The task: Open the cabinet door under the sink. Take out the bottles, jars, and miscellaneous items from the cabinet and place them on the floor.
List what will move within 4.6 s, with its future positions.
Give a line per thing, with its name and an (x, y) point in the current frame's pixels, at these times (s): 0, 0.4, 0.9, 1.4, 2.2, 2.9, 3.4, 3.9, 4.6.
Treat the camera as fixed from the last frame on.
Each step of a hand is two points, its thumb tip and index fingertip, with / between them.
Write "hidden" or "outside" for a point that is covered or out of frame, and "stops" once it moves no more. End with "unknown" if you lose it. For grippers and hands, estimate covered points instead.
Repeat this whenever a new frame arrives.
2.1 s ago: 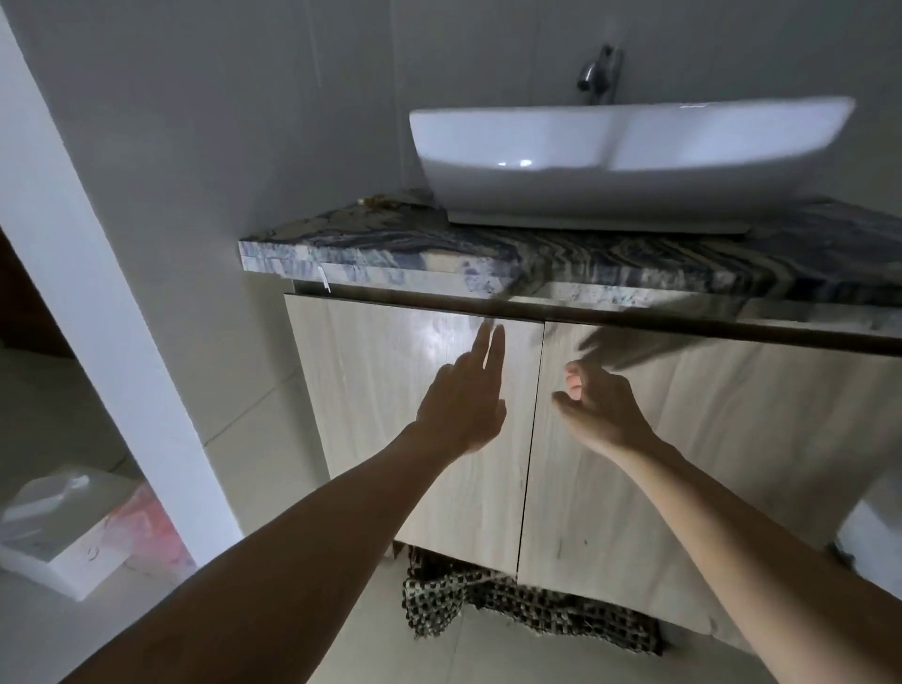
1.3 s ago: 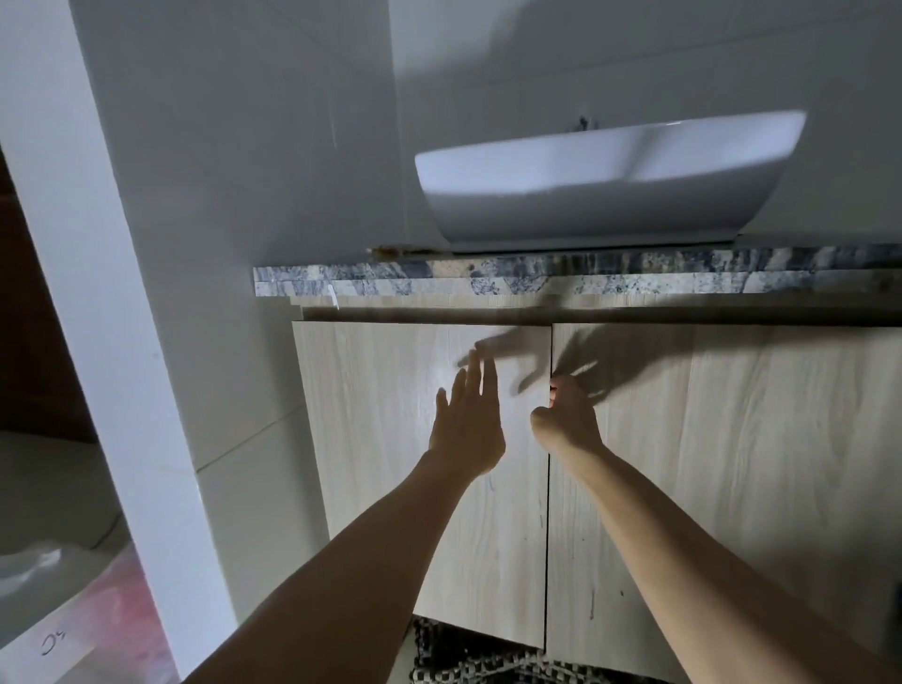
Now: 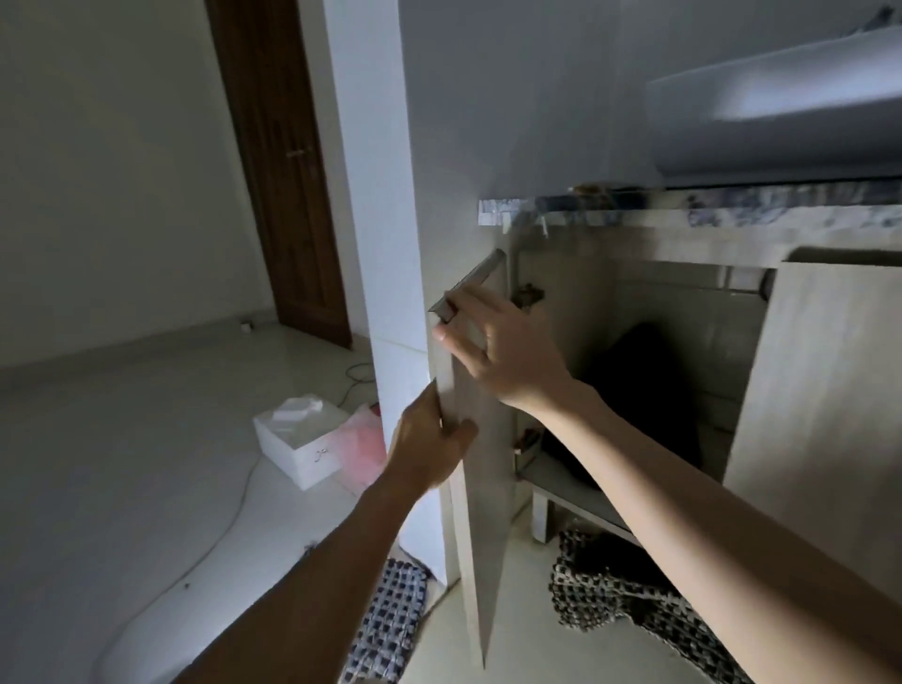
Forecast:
light wood cabinet door: (479, 451) (444, 433) (485, 459) stops
light wood cabinet door: (832, 423) (832, 423) (832, 423) (832, 423) outside outside outside outside outside
left hand: (470, 422)/(462, 396) (386, 408)/(355, 396) (532, 399)/(511, 350) (808, 348)/(774, 315) (816, 406)/(814, 385) unknown
right hand: (439, 322)/(444, 299) (341, 318)/(361, 289) (584, 296)/(600, 275) (853, 326)/(901, 278) (887, 313)/outside outside unknown

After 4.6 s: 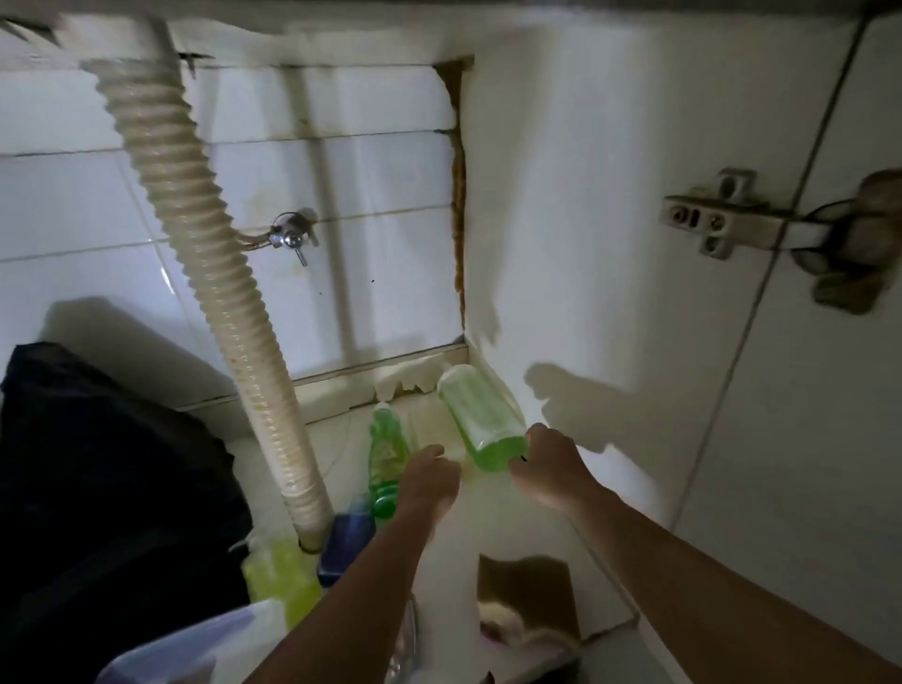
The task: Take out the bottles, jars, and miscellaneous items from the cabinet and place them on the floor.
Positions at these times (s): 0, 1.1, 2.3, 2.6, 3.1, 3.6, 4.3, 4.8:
large pump bottle of green soap: (481, 416) (478, 420) hidden outside outside outside outside outside
left hand: (451, 467)/(443, 448) (446, 417)/(454, 418) unknown
right hand: (519, 465)/(526, 450) (473, 412)/(496, 441) outside outside outside outside (582, 677)/(576, 658) (463, 514)/(482, 506)

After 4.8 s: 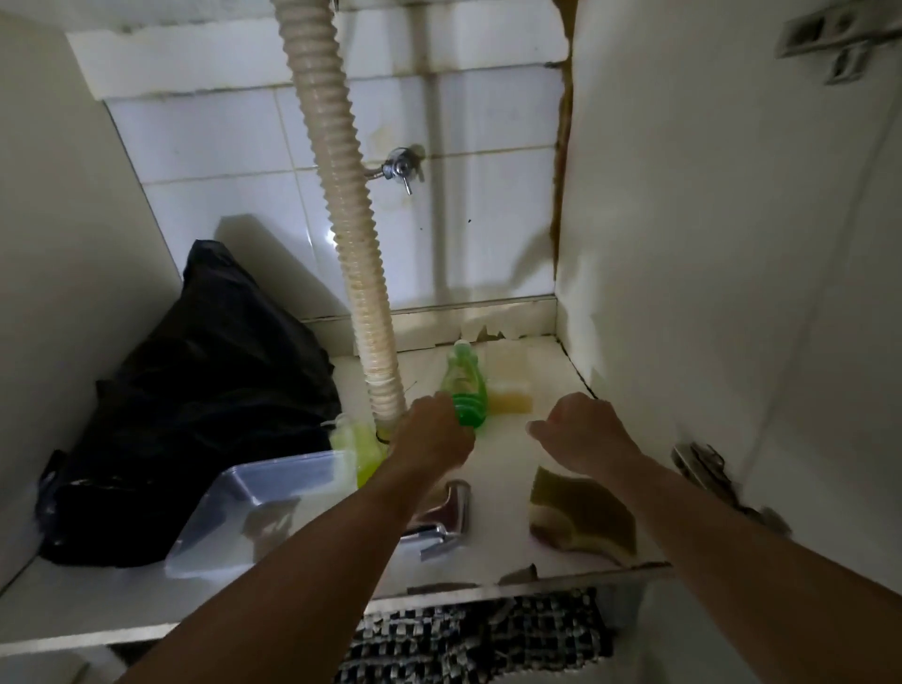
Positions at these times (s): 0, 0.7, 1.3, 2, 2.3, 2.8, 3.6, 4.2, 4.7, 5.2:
green dish soap bottle: (464, 384) (467, 390) (476, 401) (458, 383) (378, 473) outside outside outside outside outside
square pale yellow pump bottle: (507, 378) (515, 384) (537, 398) (581, 383) (527, 397) (530, 653) outside outside outside outside
left hand: (466, 425)/(452, 412) (482, 388)/(466, 376) (488, 397)/(466, 379) (482, 401)/(461, 389) (405, 495)/(422, 476) outside/(411, 679) outside outside outside (381, 580)/(379, 576)
right hand: (527, 418)/(549, 422) (490, 377)/(513, 365) (532, 374)/(569, 381) (574, 410)/(562, 401) (512, 452)/(518, 421) outside/(520, 680) outside outside outside (527, 612)/(543, 634)

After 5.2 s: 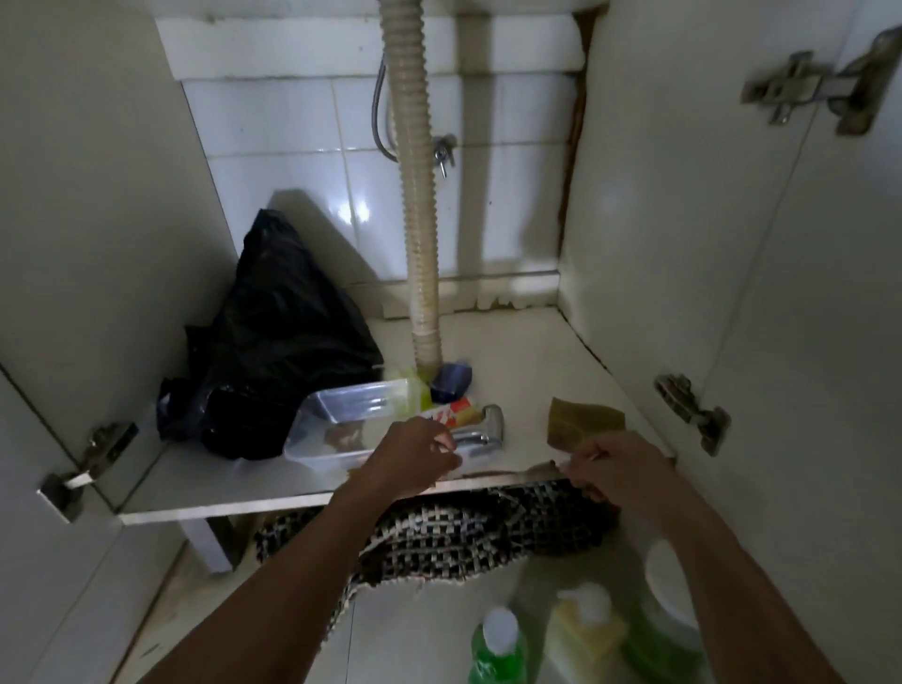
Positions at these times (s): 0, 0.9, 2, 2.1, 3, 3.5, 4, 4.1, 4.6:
small pump bottle of yellow-green liquid: (411, 392) (413, 398) (454, 335) (455, 376) outside outside outside outside outside
small dark blue bottle: (451, 381) (446, 389) (558, 376) (553, 392) outside outside outside outside outside
left hand: (456, 456)/(451, 456) (415, 376)/(397, 368) (458, 340)/(419, 303) (459, 381)/(422, 339) outside outside outside outside (353, 455)/(354, 431)
right hand: (559, 470)/(572, 479) (431, 370)/(456, 375) (552, 378)/(554, 369) (544, 393)/(542, 382) outside outside outside outside (537, 519)/(546, 529)

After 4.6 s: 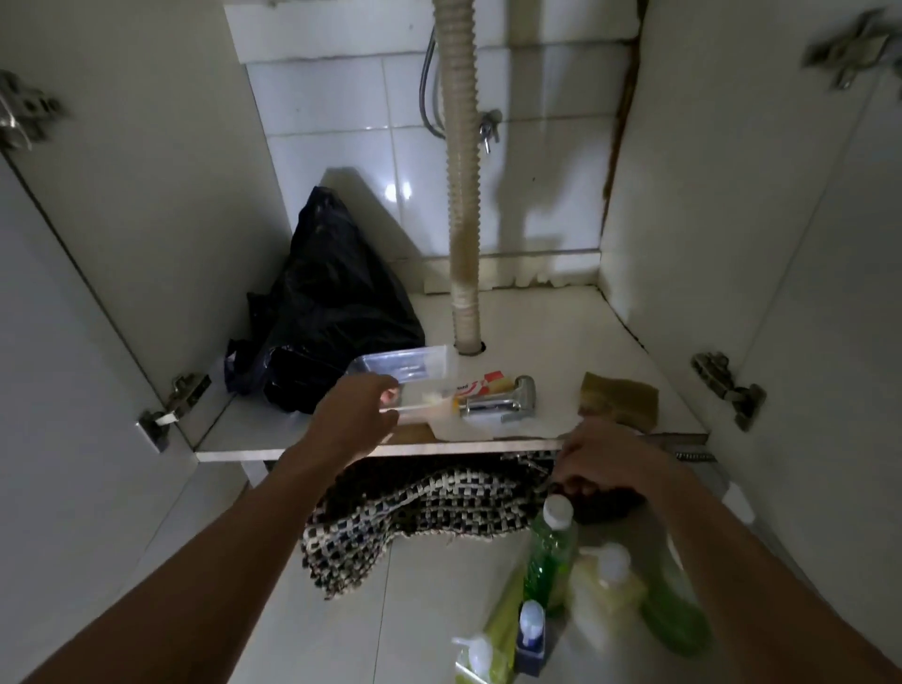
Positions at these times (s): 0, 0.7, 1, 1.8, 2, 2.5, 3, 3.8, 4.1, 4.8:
clear plastic container: (402, 381) (392, 384) (412, 382) outside outside outside outside stops
worn sponge: (617, 402) (619, 399) (617, 397) (730, 594) (697, 679) outside outside stops
left hand: (394, 410)/(396, 389) (409, 416)/(421, 408) (425, 401)/(439, 383) outside outside outside outside (446, 406)/(449, 397) (440, 394)/(444, 394) (439, 390)/(442, 390)
right hand: (562, 478)/(570, 487) (647, 414)/(653, 404) (649, 405)/(648, 412) (733, 542)/(767, 550) (670, 659)/(717, 657) outside (627, 644)/(645, 647) (507, 402)/(505, 382) (508, 396)/(507, 386) (507, 392)/(524, 383)

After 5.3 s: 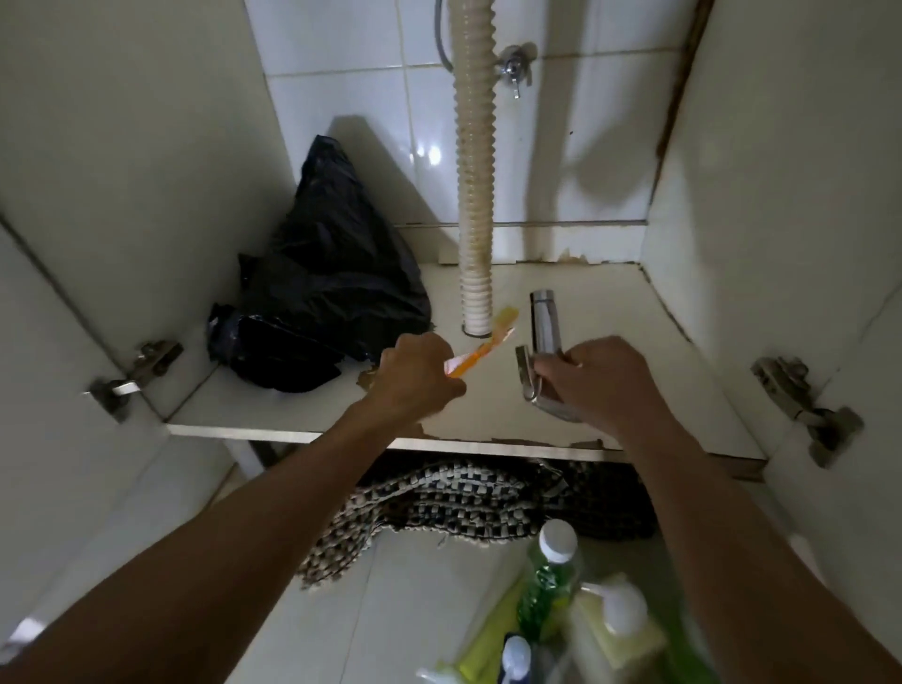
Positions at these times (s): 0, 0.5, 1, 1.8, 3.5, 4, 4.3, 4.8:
toothpaste tube and orange toothbrush: (472, 355) (305, 526) outside outside hidden hidden hidden hidden
chrome bidet sprayer head: (545, 360) (376, 435) outside outside hidden hidden hidden hidden
black plastic bag: (321, 282) (321, 282) (321, 282) (321, 282) (321, 282) (332, 277) (335, 271) (297, 342)
left hand: (463, 378)/(449, 364) (305, 535)/(296, 538) outside outside (245, 271)/(238, 267) (320, 267)/(302, 297) (297, 289)/(300, 292) (290, 296)/(290, 304)
right hand: (532, 353)/(556, 394) (357, 406)/(387, 433) outside outside (304, 363)/(363, 311) (326, 325)/(341, 295) (313, 342)/(310, 348) (388, 357)/(380, 359)

